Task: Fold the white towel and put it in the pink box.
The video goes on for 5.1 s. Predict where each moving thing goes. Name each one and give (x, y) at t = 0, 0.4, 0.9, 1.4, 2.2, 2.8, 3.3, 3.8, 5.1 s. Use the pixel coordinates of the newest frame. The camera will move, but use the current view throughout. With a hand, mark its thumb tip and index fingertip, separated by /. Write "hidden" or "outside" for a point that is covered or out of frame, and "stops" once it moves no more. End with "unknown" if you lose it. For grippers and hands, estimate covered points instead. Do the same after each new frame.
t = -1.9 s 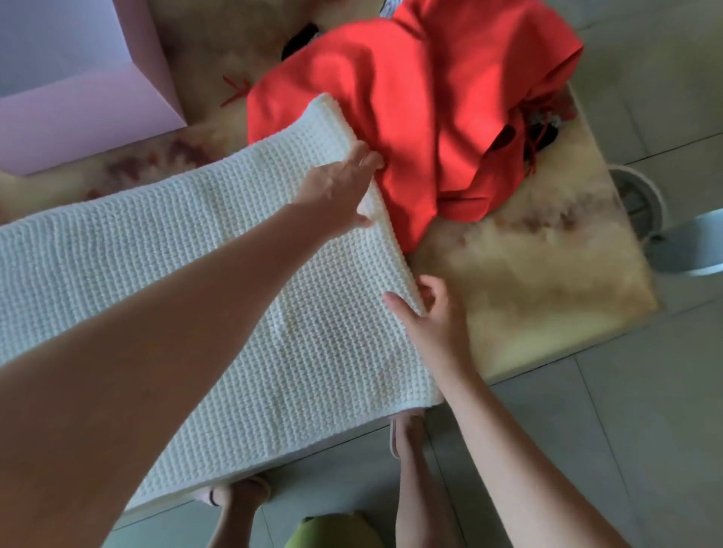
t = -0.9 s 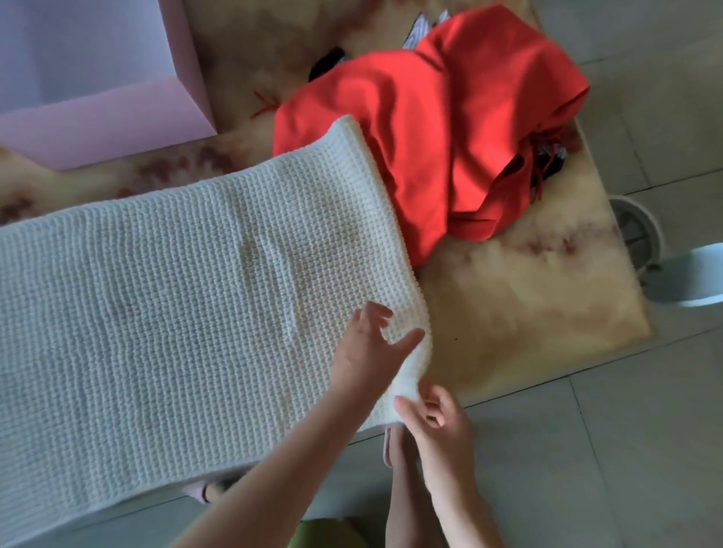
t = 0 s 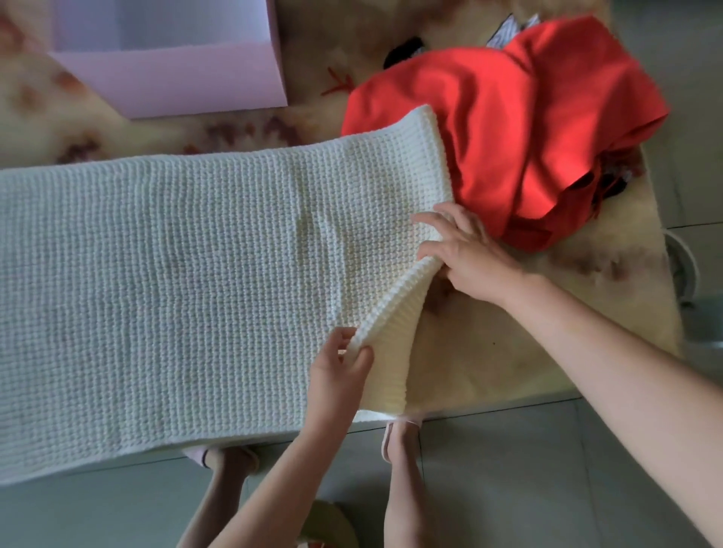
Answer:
white knitted towel: (203, 299) (93, 306) outside outside outside outside outside outside outside
left hand: (369, 343)/(367, 337) (232, 372)/(229, 370) outside outside outside outside outside outside (164, 399)/(140, 366)
right hand: (460, 255)/(425, 258) (379, 186)/(351, 185) (31, 167)/(2, 164) outside outside outside outside (28, 286)/(28, 234) (101, 213)/(141, 207)

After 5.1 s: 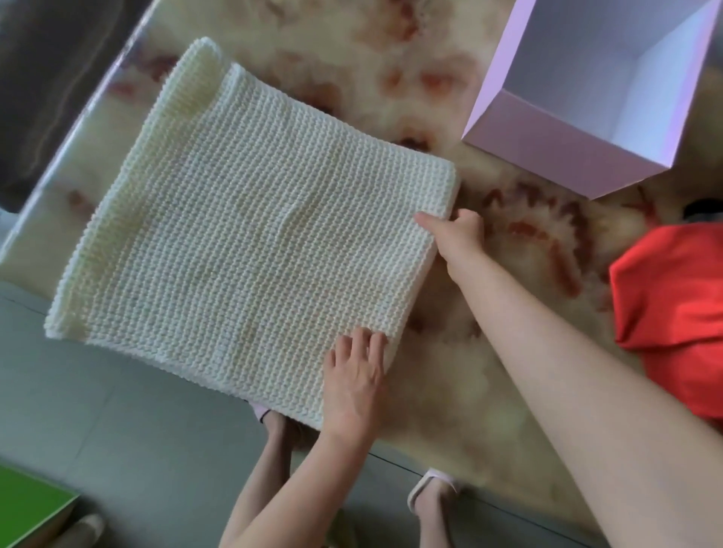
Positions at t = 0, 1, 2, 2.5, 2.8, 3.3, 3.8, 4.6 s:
white knitted towel: (260, 237) (387, 274) (312, 262) (301, 242) (312, 251) (314, 241) (310, 245) (316, 247)
left hand: (376, 389)/(376, 352) (463, 433)/(486, 427) (230, 325)/(198, 297) (215, 293)/(196, 262) (244, 285)/(214, 246) (349, 339)/(323, 277) (236, 289)/(220, 271) (226, 289)/(205, 266)
right hand: (417, 211)/(435, 217) (575, 250)/(553, 230) (322, 107)/(304, 99) (302, 145)/(296, 93) (322, 186)/(330, 140) (339, 221)/(367, 159) (304, 286)/(336, 223) (266, 402)/(347, 344)

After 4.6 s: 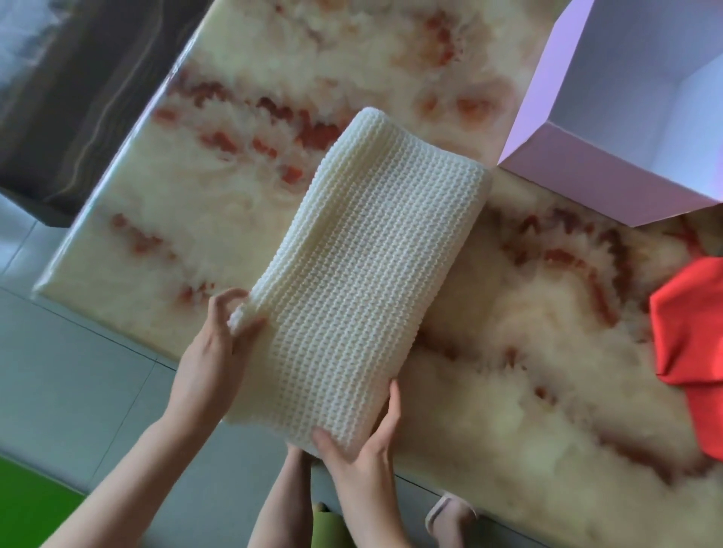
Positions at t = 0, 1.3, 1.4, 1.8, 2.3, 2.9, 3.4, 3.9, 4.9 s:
white knitted towel: (356, 277) (403, 223) (401, 215) (391, 220) (406, 207) (407, 208) (409, 235) (493, 300) (644, 83)
right hand: (306, 434)/(388, 378) (507, 266)/(480, 244) (475, 244)/(479, 208) (457, 217)/(475, 206) (498, 200)/(529, 180) (439, 233)/(447, 209) (458, 266)/(458, 226) (562, 333)/(565, 277) (692, 108)/(709, 79)

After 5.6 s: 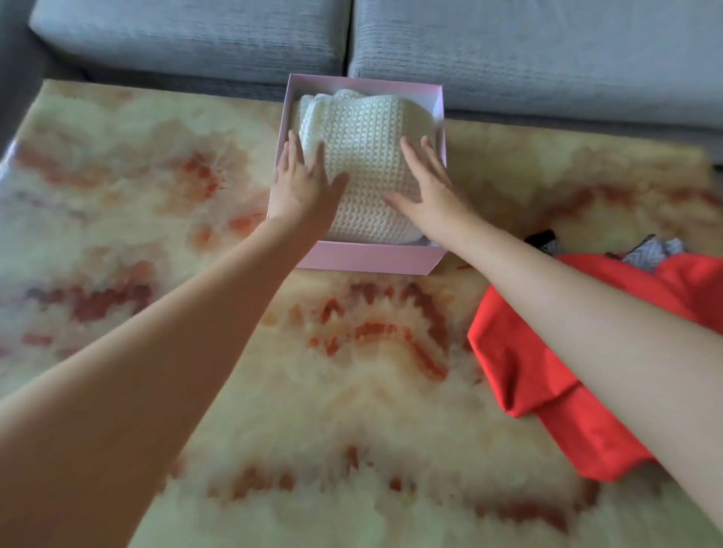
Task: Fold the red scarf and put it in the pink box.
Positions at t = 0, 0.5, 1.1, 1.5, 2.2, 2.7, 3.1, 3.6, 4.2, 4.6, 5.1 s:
red fringed scarf: (576, 384) (576, 384) (618, 403) (583, 417) (512, 410) (368, 468) (293, 509) (185, 499) (2, 474) (15, 470) (27, 460)
left hand: (344, 170)/(314, 136) (385, 404)/(370, 360) (429, 453)/(444, 487) (362, 480)/(360, 456) (300, 517)/(293, 490) (191, 524)/outside outside outside outside outside outside
right hand: (378, 192)/(401, 135) (495, 457)/(499, 411) outside outside (368, 408)/(377, 390) (289, 341)/(260, 355) (223, 418)/(261, 396) (107, 372)/(90, 371) outside outside (22, 350)/(44, 339)

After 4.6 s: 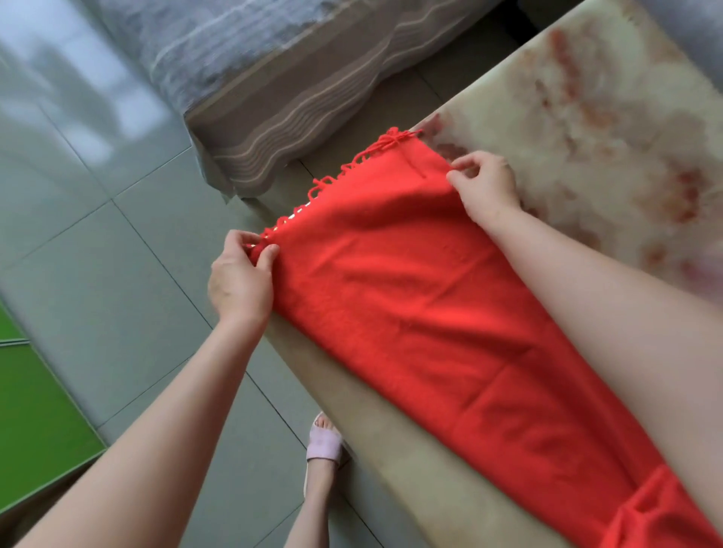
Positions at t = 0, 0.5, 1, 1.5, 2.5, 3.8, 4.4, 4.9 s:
red fringed scarf: (474, 350) (495, 354) (514, 363) (511, 366) (522, 389) (496, 373) (547, 417) (614, 479)
left hand: (273, 241)/(257, 240) (235, 226)/(221, 230) (283, 260)/(249, 251) (253, 259)/(228, 233) (363, 356)/(354, 309) (437, 175)/(439, 131) (532, 412)/(543, 383) outside
right hand: (448, 173)/(450, 168) (476, 232)/(484, 234) (391, 429)/(416, 396) (438, 396)/(441, 393) (440, 472)/(444, 473) (538, 295)/(558, 269) (616, 497)/(627, 462) outside

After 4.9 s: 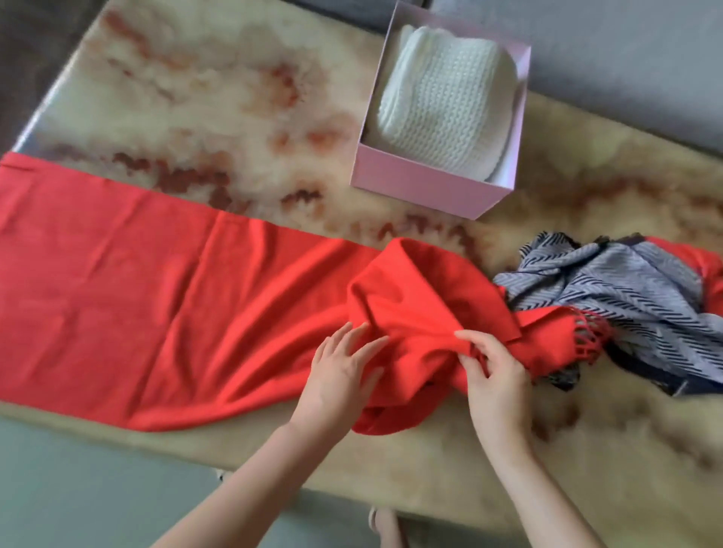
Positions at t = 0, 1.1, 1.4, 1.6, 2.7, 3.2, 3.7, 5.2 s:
red fringed scarf: (282, 316) (465, 382) (490, 395) (507, 405) (558, 424) (542, 422) (552, 434) (569, 436)
left hand: (382, 367)/(385, 340) (643, 527)/(675, 519) (649, 482)/(684, 472) (663, 468)/(701, 446) (638, 379)/(603, 366) (615, 368)/(588, 357) (628, 378)/(624, 380) (649, 340)/(679, 340)
right hand: (460, 355)/(453, 332) (708, 489)/(704, 463) (629, 519)/(635, 514) (705, 497)/(703, 506) outside (616, 463)/(621, 480) (636, 505)/(645, 518) (615, 545)/(615, 544)

